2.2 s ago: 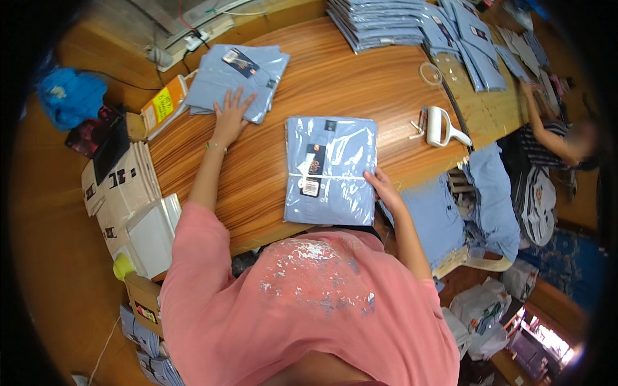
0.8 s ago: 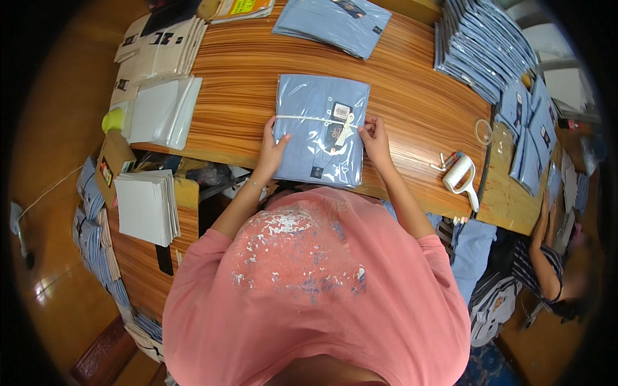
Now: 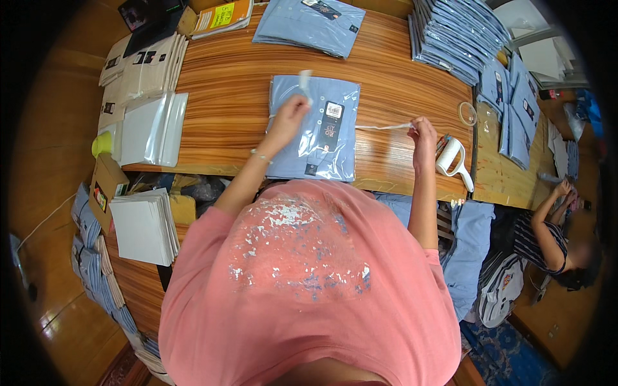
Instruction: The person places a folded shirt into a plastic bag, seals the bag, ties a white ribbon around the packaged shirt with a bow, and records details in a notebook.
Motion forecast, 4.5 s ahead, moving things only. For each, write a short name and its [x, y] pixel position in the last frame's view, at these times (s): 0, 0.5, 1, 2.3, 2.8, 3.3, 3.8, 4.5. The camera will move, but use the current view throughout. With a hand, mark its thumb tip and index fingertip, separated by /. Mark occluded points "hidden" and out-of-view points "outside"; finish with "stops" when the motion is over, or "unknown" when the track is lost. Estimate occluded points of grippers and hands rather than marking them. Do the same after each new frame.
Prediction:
stack of bagged blue shirts: [313, 128] [314, 128] [280, 125] [309, 127] stops
white ribbon: [372, 127] [237, 117] stops
bagged blue shirt: [314, 126] [315, 126] [329, 121] [396, 136] [394, 137] [393, 135] [395, 135] [329, 112]
bagged blue shirts: hidden hidden hidden [264, 124] [171, 94] [178, 92] [307, 109] hidden
left hand: [308, 107]/[307, 107] [284, 127]/[273, 117] [269, 117]/[266, 110] [247, 122]/[241, 111] [149, 118]/[135, 105] [149, 109]/[134, 95] [265, 98]/[262, 88] [275, 111]/[279, 104]
right hand: [416, 121]/[414, 126] [349, 127]/[353, 120] [360, 122]/[371, 120] [300, 128]/[304, 103] [417, 145]/[434, 143] [417, 143]/[427, 147] [425, 146]/[425, 143] [388, 118]/[390, 105]

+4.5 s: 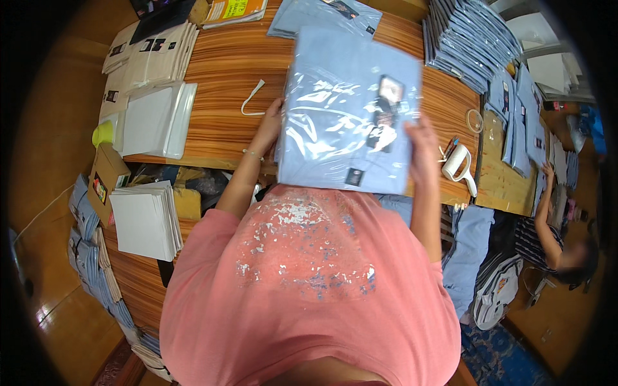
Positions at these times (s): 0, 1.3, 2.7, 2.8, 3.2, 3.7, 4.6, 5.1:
bagged blue shirt: [351, 113] [326, 119] hidden hidden hidden hidden hidden hidden
bagged blue shirt: [328, 15] [375, 63] [323, 123] [324, 121] [323, 121] [319, 121] [319, 121] hidden
bagged blue shirt: hidden [319, 20] [319, 20] [319, 20] [319, 20] [337, 33] [374, 36] [330, 124]
left hand: [288, 107]/[292, 100] [324, 110]/[314, 82] [283, 128]/[276, 111] [284, 127]/[275, 109] [282, 123]/[271, 104] [245, 145]/[228, 130] [292, 139]/[297, 117] [289, 115]/[284, 92]
right hand: [404, 122]/[406, 109] [416, 90]/[407, 84] [363, 141]/[364, 125] [362, 141]/[364, 127] [362, 44]/[364, 48] [356, 28]/[356, 30] [421, 9]/[423, 7] [374, 121]/[378, 113]

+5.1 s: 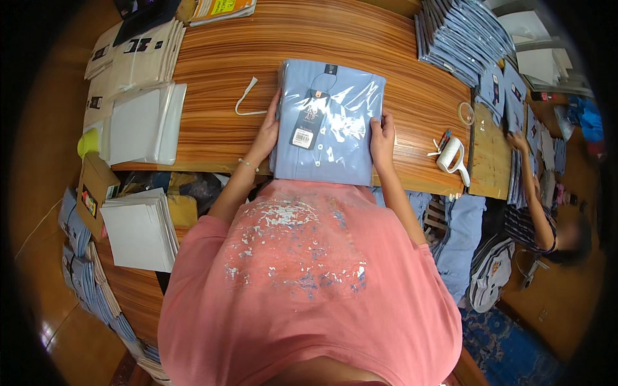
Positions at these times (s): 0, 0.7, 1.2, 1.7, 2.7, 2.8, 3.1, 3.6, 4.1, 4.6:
stack of bagged blue shirts: [323, 130] [323, 117] stops
left hand: [285, 114]/[279, 90] [287, 124]/[279, 111] [269, 113]/[253, 103] [333, 49]/[329, 37] [325, 70]/[326, 58] [325, 71]/[326, 58] [324, 72]/[326, 59] [324, 72]/[325, 60] [324, 72]/[323, 61] [319, 47]/[316, 35]
right hand: [371, 117]/[374, 109] [366, 127]/[369, 119] [376, 120]/[380, 114] [336, 51]/[343, 39] [327, 71]/[332, 60] [327, 70]/[332, 60] [328, 71]/[332, 61] [326, 73]/[331, 62] [326, 72]/[328, 63] [340, 49]/[347, 41]

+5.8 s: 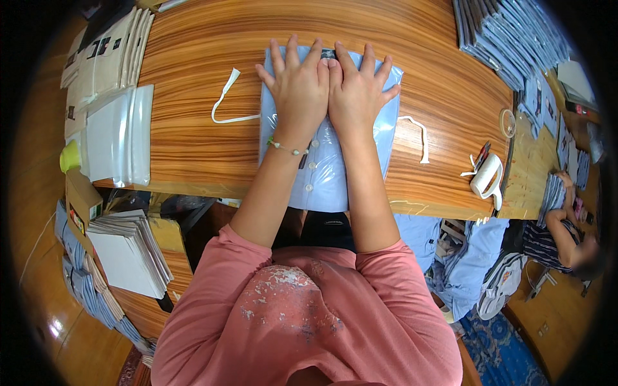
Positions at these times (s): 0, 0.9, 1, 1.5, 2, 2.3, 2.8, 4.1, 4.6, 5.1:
left hand: [326, 62]/[320, 40] [328, 49]/[318, 39] [327, 42]/[317, 31] [331, 77]/[325, 49] [333, 74]/[325, 48] [329, 74]/[323, 48] [328, 55]/[314, 31] [275, 177]/[266, 153] [272, 174]/[269, 157] [274, 179]/[256, 141]
right hand: [331, 63]/[339, 46] [350, 51]/[356, 35] [366, 46]/[373, 28] [338, 74]/[342, 53] [338, 71]/[343, 51] [335, 71]/[342, 51] [366, 52]/[374, 37] [364, 184]/[389, 155] [366, 179]/[378, 160] [366, 191]/[391, 156]

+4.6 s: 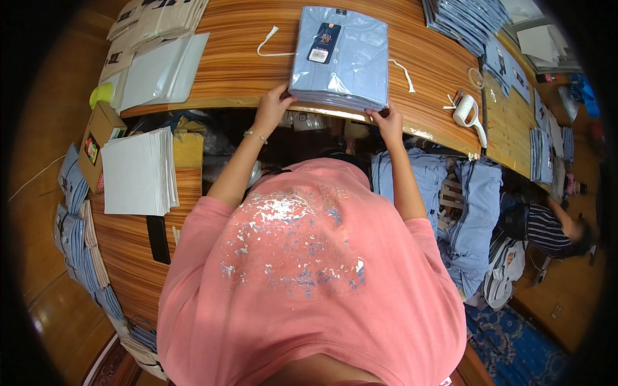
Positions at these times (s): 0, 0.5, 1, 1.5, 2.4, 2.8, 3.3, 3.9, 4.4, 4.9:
white ribbon: [267, 54] [267, 54] [280, 54] [269, 57] [342, 40] [347, 55] [373, 57] [336, 69] [349, 55] [347, 57]
left hand: [295, 98]/[293, 87] [296, 101]/[287, 69] [273, 61]/[275, 52] [260, 59]/[255, 62] [339, 42]/[328, 49] [344, 65]/[344, 60] [348, 68]/[345, 59] [347, 66]/[347, 46] [349, 62]/[352, 41] [354, 55]/[349, 54]
right hand: [368, 112]/[376, 98] [369, 118]/[385, 90] [401, 76]/[401, 65] [396, 85]/[397, 86] [376, 46]/[380, 54] [353, 58]/[354, 60] [334, 46]/[336, 49] [345, 57]/[345, 56] [358, 48]/[354, 47] [359, 63]/[362, 62]

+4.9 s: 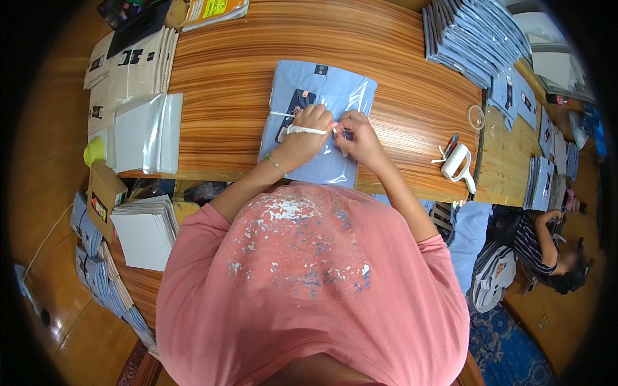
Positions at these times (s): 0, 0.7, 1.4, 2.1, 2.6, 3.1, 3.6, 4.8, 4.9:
white ribbon: [323, 131] [324, 126] [328, 118] [346, 127] [309, 116] [305, 113] [294, 114] stops
left hand: [332, 125]/[327, 124] [333, 122]/[327, 122] [360, 115]/[357, 129] [356, 116]/[351, 109] [364, 136]/[362, 135] [359, 129]/[352, 127] [356, 122]/[342, 125] [349, 119]/[357, 120] [349, 119]/[356, 120]
right hand: [338, 134]/[341, 132] [344, 128]/[348, 125] [356, 130]/[357, 137] [353, 133]/[357, 139] [351, 132]/[350, 131] [364, 122]/[363, 130] [355, 134]/[359, 135] [351, 121]/[350, 118] [352, 120]/[353, 119]

